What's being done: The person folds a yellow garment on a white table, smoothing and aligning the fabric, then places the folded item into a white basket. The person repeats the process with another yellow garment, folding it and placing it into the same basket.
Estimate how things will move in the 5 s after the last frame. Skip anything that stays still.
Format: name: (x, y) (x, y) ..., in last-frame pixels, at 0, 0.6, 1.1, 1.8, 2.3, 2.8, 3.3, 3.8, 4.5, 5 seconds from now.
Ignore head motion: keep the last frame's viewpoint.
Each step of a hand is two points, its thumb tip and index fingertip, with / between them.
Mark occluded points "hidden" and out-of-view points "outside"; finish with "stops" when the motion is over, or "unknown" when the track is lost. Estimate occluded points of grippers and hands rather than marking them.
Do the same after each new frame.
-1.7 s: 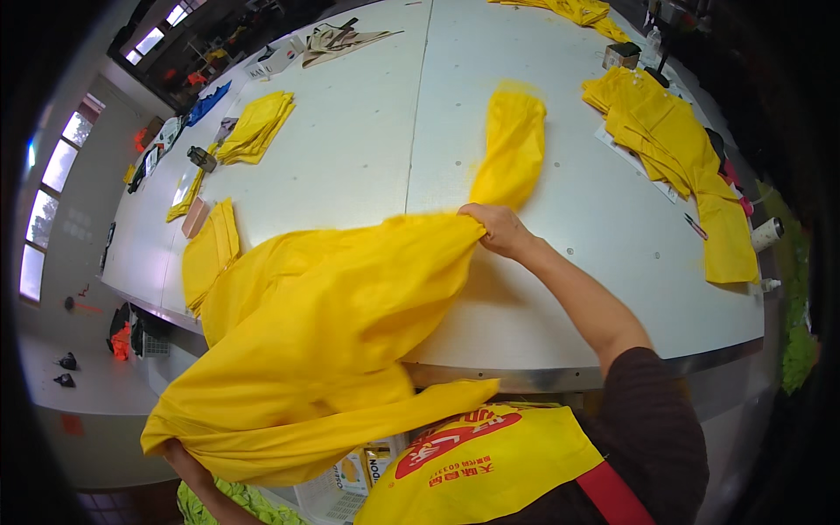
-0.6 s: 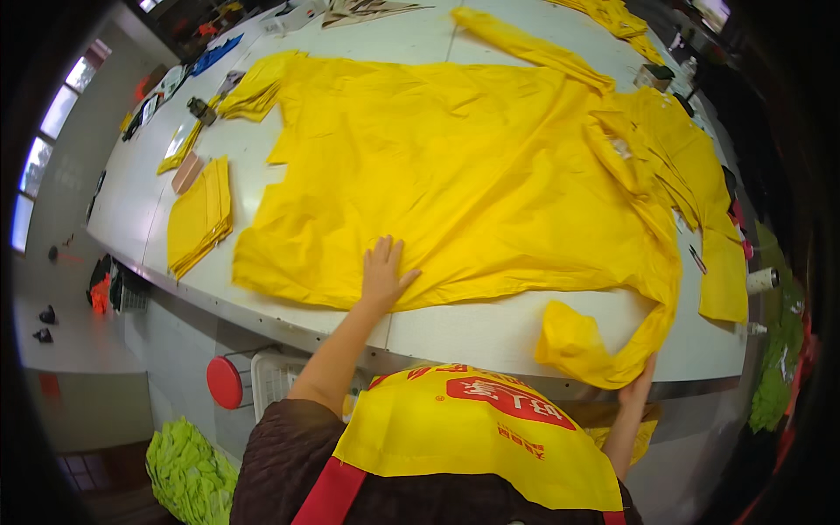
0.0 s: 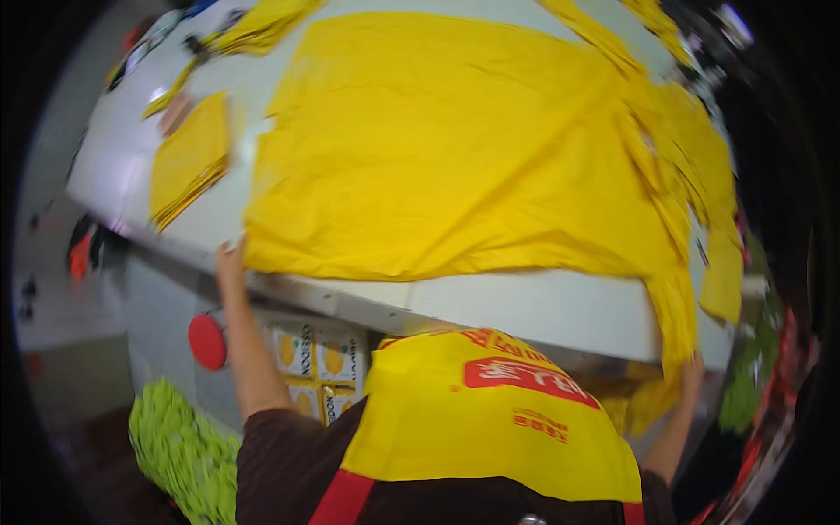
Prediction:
yellow long-sleeved raincoat: (446, 151) (513, 108) (486, 158) (534, 170) (480, 160) (448, 164) (434, 149) (423, 157) (479, 158) (519, 170)
left hand: (251, 235)/(232, 238) (146, 94)/(158, 85) (217, 245)/(221, 242) (379, 231)/(372, 203) (432, 269)/(424, 232) (303, 138)/(289, 129) (306, 81)/(300, 81) (307, 47)/(305, 45) (369, 151)/(355, 124) (333, 181)/(313, 164)
right hand: (688, 361)/(693, 352) (695, 276)/(699, 257) (644, 317)/(641, 292) (641, 242)/(662, 220) (698, 211)/(710, 205) (581, 255)/(591, 227) (591, 252)/(598, 226) (591, 250)/(599, 224) (509, 230)/(524, 197) (632, 184)/(643, 174)

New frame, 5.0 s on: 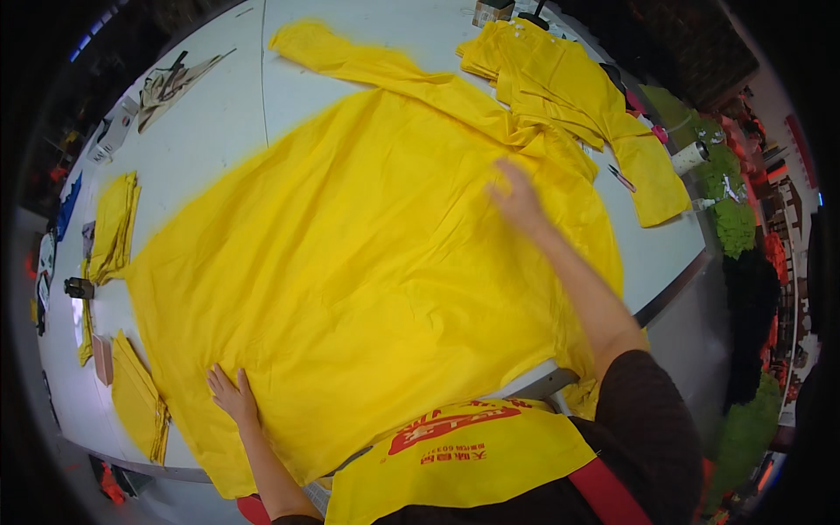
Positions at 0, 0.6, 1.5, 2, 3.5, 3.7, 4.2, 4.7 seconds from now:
yellow long-sleeved raincoat: (367, 269) (408, 232) (375, 269) (390, 281) (318, 343) (339, 347) (354, 327) (352, 337)
left hand: (240, 372)/(216, 366) (220, 337)/(196, 337) (269, 419)/(243, 414) (460, 383)/(456, 353) (230, 372)/(231, 366) (218, 440)/(215, 428) (271, 448)/(277, 440) (261, 447)/(264, 440)
right hand: (486, 193)/(492, 170) (565, 97)/(582, 100) (549, 250)/(569, 220) (586, 363)/(574, 373) (522, 330)/(512, 311) (535, 343)/(519, 328) (544, 228)/(542, 215) (531, 210)/(530, 194)

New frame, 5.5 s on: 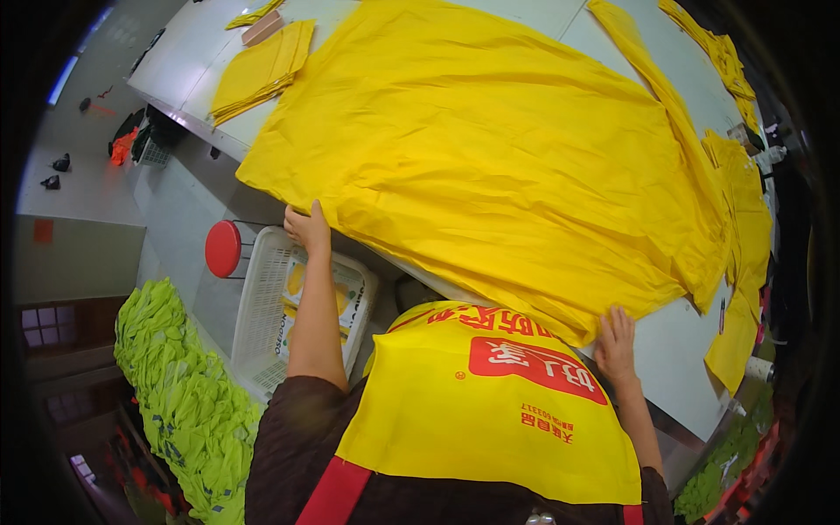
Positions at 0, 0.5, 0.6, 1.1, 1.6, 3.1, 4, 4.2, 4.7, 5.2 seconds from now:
yellow long-sleeved raincoat: (486, 164) (487, 174) (483, 184) (481, 157) (515, 165) (583, 179) (562, 194) (561, 189) (536, 184) (520, 185)
left hand: (316, 199)/(296, 201) (269, 208)/(269, 201) (245, 210)/(245, 201) (296, 99)/(288, 106) (426, 166)/(419, 141) (513, 69)/(505, 67) (527, 48)/(522, 46) (478, 34)/(466, 35) (447, 114)/(442, 117) (453, 106)/(450, 110)
right hand: (608, 340)/(605, 312) (622, 346)/(615, 334) (631, 357)/(626, 351) (651, 250)/(654, 259) (610, 277)/(631, 259) (627, 178)/(624, 160) (701, 267)/(702, 256) (691, 275)/(699, 260) (625, 203)/(640, 185) unknown

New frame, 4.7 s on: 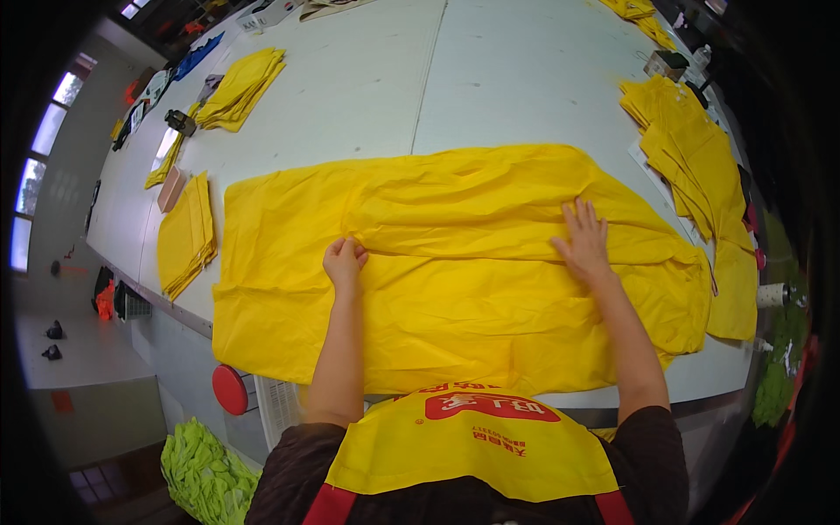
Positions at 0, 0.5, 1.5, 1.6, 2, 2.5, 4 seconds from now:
yellow long-sleeved raincoat: (459, 269) (447, 271) (443, 273) (446, 269) (446, 264) (448, 264) (399, 339)
left hand: (350, 235)/(349, 236) (352, 225)/(353, 226) (338, 175)/(342, 186) (339, 180)/(342, 190) (323, 174)/(347, 170) (338, 182)/(330, 183) (293, 360)/(296, 346)

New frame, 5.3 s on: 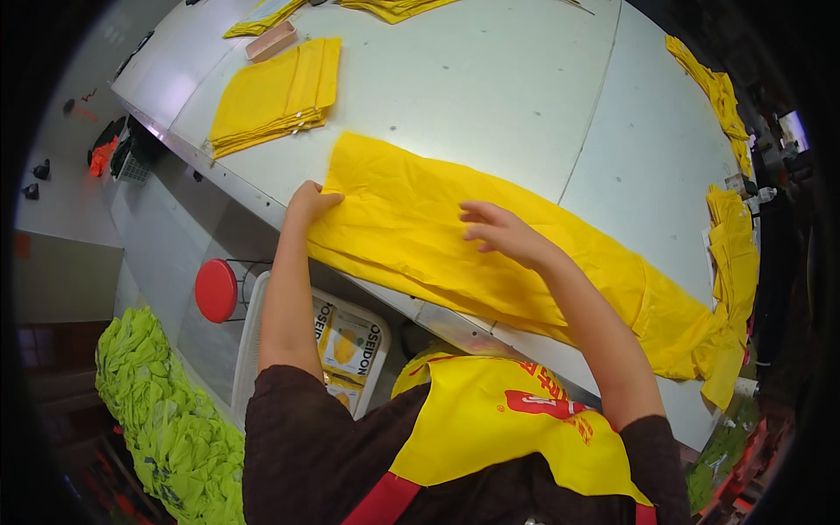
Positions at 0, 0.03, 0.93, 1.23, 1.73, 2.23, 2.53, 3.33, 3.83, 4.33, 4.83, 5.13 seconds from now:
yellow long-sleeved raincoat: (505, 269) (495, 266) (526, 251) (542, 253) (571, 269) (582, 279) (595, 256) (578, 281) (574, 289) stops
left hand: (337, 197)/(321, 195) (338, 199)/(323, 194) (434, 229)/(439, 211) (457, 252)/(451, 227) (415, 248)/(411, 231) (538, 327)/(545, 298) (479, 260)/(474, 230) (502, 342)/(493, 320) (559, 274)/(557, 229) (525, 246)/(514, 206) (468, 228)/(440, 203) (474, 258)/(470, 239)
right hand: (467, 223)/(462, 203) (447, 211)/(445, 192) (423, 317)/(419, 299) (436, 196)/(429, 193) (394, 217)/(411, 226) (395, 137)/(385, 120) (701, 234)/(674, 209) (660, 303)/(678, 289) (602, 294)/(627, 270) (620, 284)/(645, 265) (624, 281)/(645, 264) (552, 281)/(560, 261)

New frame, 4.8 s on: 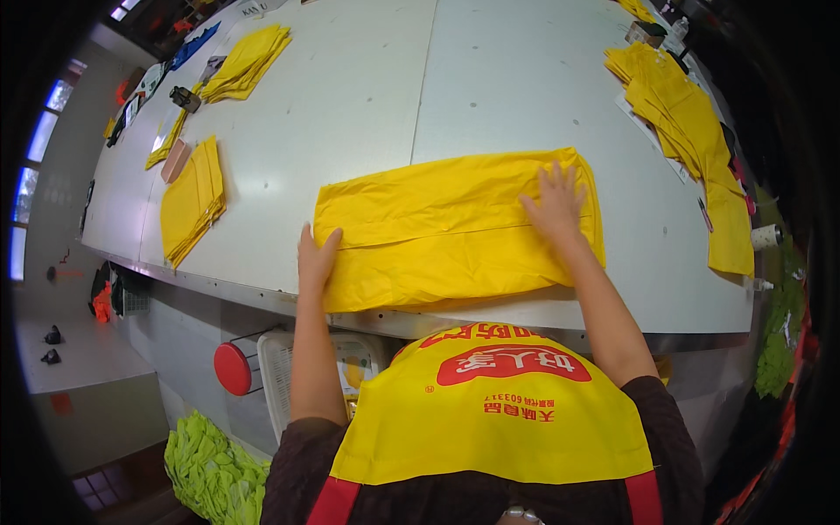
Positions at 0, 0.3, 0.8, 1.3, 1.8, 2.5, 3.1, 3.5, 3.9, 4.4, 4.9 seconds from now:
yellow long-sleeved raincoat: (457, 232) (457, 237) (536, 225) (520, 229) (503, 232) (477, 247) (478, 256) (457, 258) (493, 253) (524, 255) (525, 250)
stack of flat yellow pouches: (193, 201) (193, 201) (193, 201) (193, 201) (193, 201) (193, 201) (193, 201) (193, 201) (193, 201) (192, 197) (217, 206)
left hand: (337, 231)/(314, 222) (327, 255)/(329, 241) (537, 271)/(528, 217) unknown
right hand: (522, 197)/(541, 168) (431, 238)/(443, 214) (486, 225)/(463, 225) (571, 295)/(571, 309) (552, 250)/(545, 247) (505, 279)/(508, 266) (485, 233)/(493, 238) (462, 305)/(480, 261) (508, 272)/(509, 241) (534, 270)/(536, 240) (538, 259)/(536, 233)

